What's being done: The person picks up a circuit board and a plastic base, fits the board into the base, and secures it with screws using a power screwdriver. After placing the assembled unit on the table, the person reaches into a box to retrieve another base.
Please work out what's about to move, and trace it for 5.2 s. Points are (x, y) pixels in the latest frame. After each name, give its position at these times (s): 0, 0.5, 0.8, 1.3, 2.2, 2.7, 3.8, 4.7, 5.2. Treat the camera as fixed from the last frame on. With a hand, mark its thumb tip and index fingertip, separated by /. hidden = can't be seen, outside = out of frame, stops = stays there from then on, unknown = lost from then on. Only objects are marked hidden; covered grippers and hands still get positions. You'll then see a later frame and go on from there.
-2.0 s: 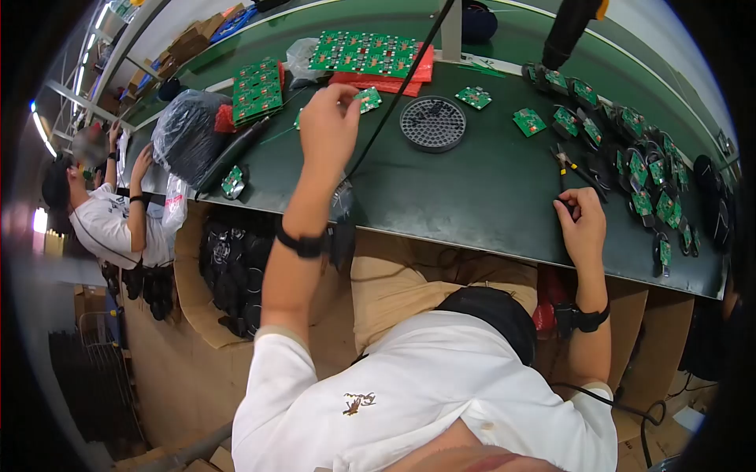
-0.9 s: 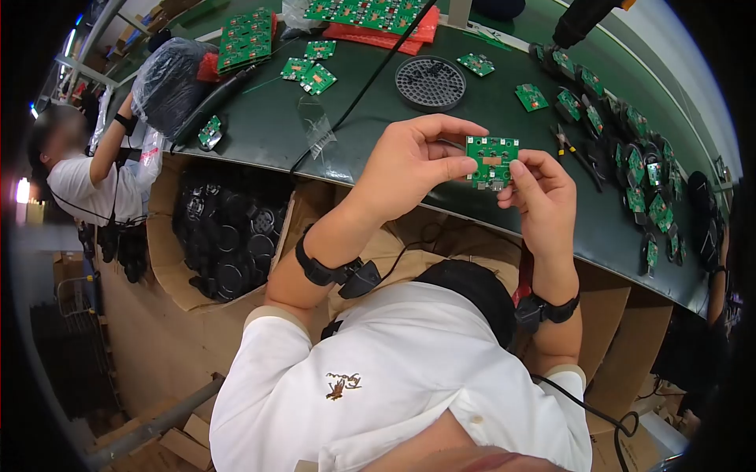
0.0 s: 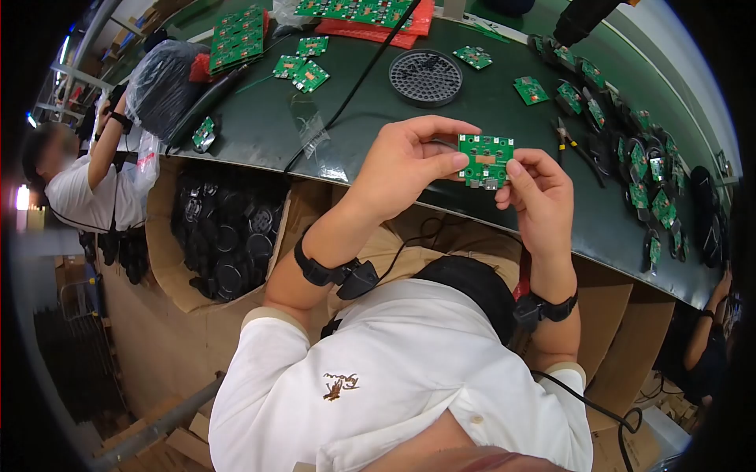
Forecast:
green circuit board: (486, 160) (492, 178) (493, 183) (503, 191) (500, 190) (495, 181) (496, 183) (486, 182) (469, 146)
left hand: (465, 160)/(474, 130) (465, 176)/(488, 160) (480, 185)/(491, 177) (494, 190)/(508, 166) (492, 192)/(509, 168) (490, 187)/(501, 157) (301, 166)/(301, 161) (257, 185)/(252, 183) (204, 196)/(203, 196)
right hand: (511, 161)/(504, 156) (518, 173)/(508, 163) (532, 183)/(517, 182) (533, 195)/(531, 193) (519, 185)/(517, 183) (517, 170)/(510, 169) (521, 179)/(521, 171) (512, 175)/(512, 169) (637, 197)/(653, 97)

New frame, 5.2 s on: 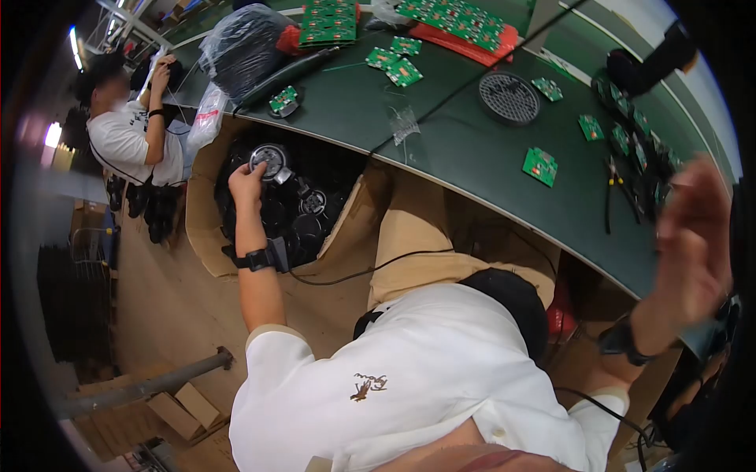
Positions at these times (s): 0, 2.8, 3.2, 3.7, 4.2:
green circuit board: (540, 165) (540, 165) (540, 165) (551, 163) (587, 191)
round black plastic base: (268, 162) (471, 134) (471, 134) (478, 142) (543, 178)

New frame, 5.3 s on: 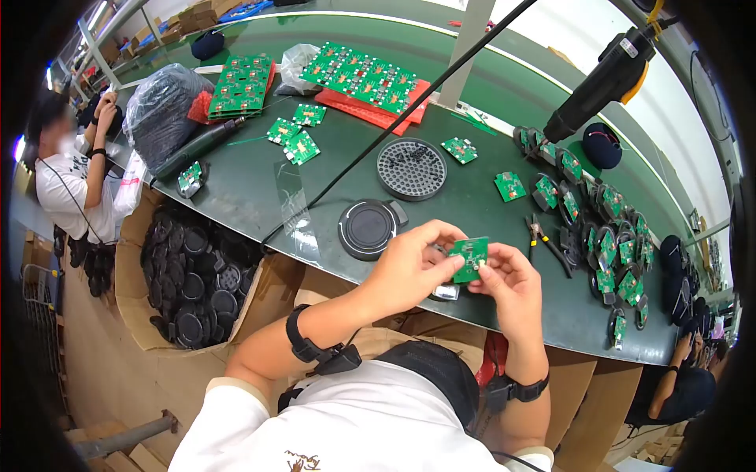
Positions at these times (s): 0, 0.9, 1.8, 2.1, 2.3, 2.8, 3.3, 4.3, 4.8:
green circuit board: (468, 260) (451, 257) (464, 261) (465, 263) (466, 265) (468, 269) (463, 274) (453, 284) (449, 290)
round black plastic base: (444, 274) (447, 260) (465, 272) (466, 277) (467, 281) (467, 285) (469, 284) (454, 276) (450, 281)
left hand: (455, 261)/(463, 236) (435, 283)/(447, 249) (447, 274)/(463, 254) (444, 276)/(465, 256) (443, 278)/(468, 257) (438, 277)/(464, 261) (440, 282)/(465, 260) (442, 287)/(451, 238) (441, 282)/(455, 246)
right hand: (477, 271)/(480, 246) (464, 277)/(462, 255) (464, 283)/(473, 258) (462, 287)/(473, 263) (462, 291)/(474, 266) (464, 292)/(472, 272) (465, 295)/(475, 273) (466, 286)/(475, 267) (459, 287)/(465, 277)

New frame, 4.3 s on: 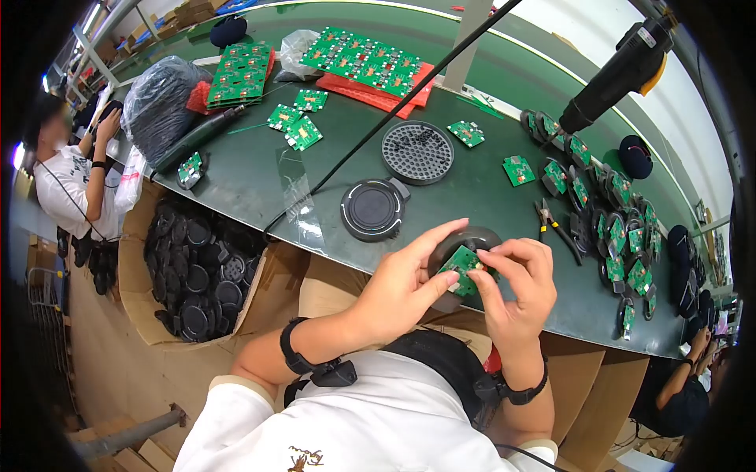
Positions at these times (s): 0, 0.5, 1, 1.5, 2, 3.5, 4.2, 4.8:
green circuit board: (463, 270) (459, 277) (463, 264) (458, 254) hidden (462, 281) stops
round black plastic base: (464, 262) (460, 268) (464, 257) (466, 268) (473, 276) (466, 270) stops
left hand: (451, 274)/(461, 222) (451, 268)/(465, 231) (457, 303)/(460, 225) (436, 276)/(464, 229) (438, 271)/(471, 249) (439, 267)/(437, 254) (449, 259)/(448, 253) (447, 261)/(446, 253)
right hand: (477, 273)/(486, 252) (469, 274)/(476, 264) (477, 264)/(484, 245) (479, 282)/(477, 255) (477, 283)/(486, 264) (472, 270)/(485, 238) (473, 268)/(476, 263) (470, 267)/(472, 265)

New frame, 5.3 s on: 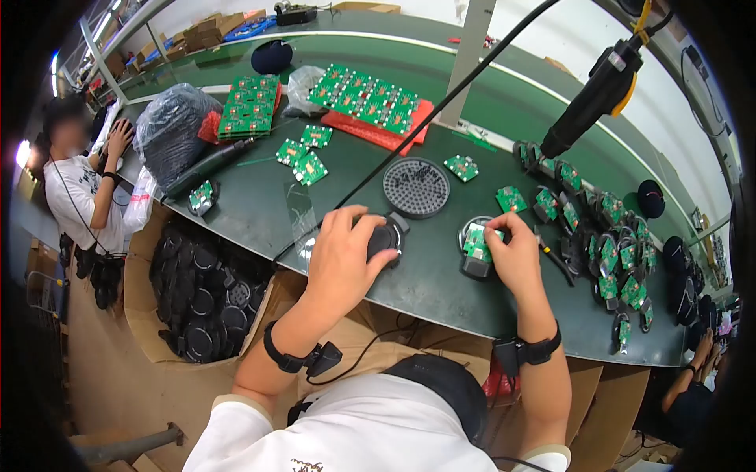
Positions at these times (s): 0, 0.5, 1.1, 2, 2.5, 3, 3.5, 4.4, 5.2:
round black plastic base: (378, 242) (396, 250) (386, 249) (397, 261) (410, 263) (408, 263) (424, 286) (440, 289) (442, 301)
green circuit board: (510, 199) (512, 198) (440, 280) (451, 273) (461, 276) (454, 282) (436, 281) (438, 292) hidden
left hand: (387, 249)/(381, 220) (404, 274)/(395, 236) (426, 266)/(431, 254) (399, 295)/(395, 229) (401, 249)/(393, 228) (406, 260)/(413, 230) (429, 283)/(430, 252) (427, 325)/(443, 260) (425, 307)/(441, 277)
right hand: (488, 232)/(493, 230) (508, 203)/(528, 185) (474, 269)/(449, 272) (471, 275)/(466, 270) (483, 277)/(475, 271) (469, 286)/(473, 275) (464, 296)/(457, 284) (454, 290)/(455, 277) (452, 311)/(453, 288)

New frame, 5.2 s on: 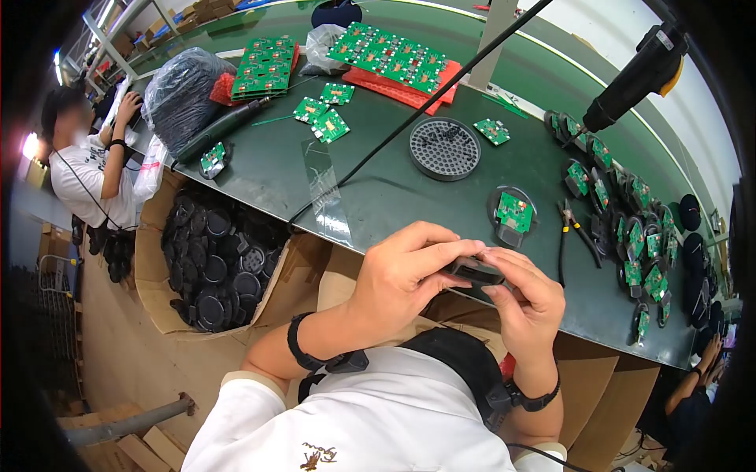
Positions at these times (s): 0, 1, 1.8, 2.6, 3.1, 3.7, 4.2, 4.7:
green circuit board: hidden hidden (478, 258) (473, 276) (471, 278) stops
left hand: (455, 277)/(476, 245) (456, 272)/(479, 246) (447, 254)/(455, 211) (464, 273)/(469, 240) (465, 271)/(471, 240) (458, 267)/(466, 244) stops
right hand: (484, 283)/(487, 258) (487, 290)/(493, 267) (491, 278)/(491, 270) (485, 266)/(488, 251) (486, 269)/(485, 255) (482, 266)/(480, 253) stops

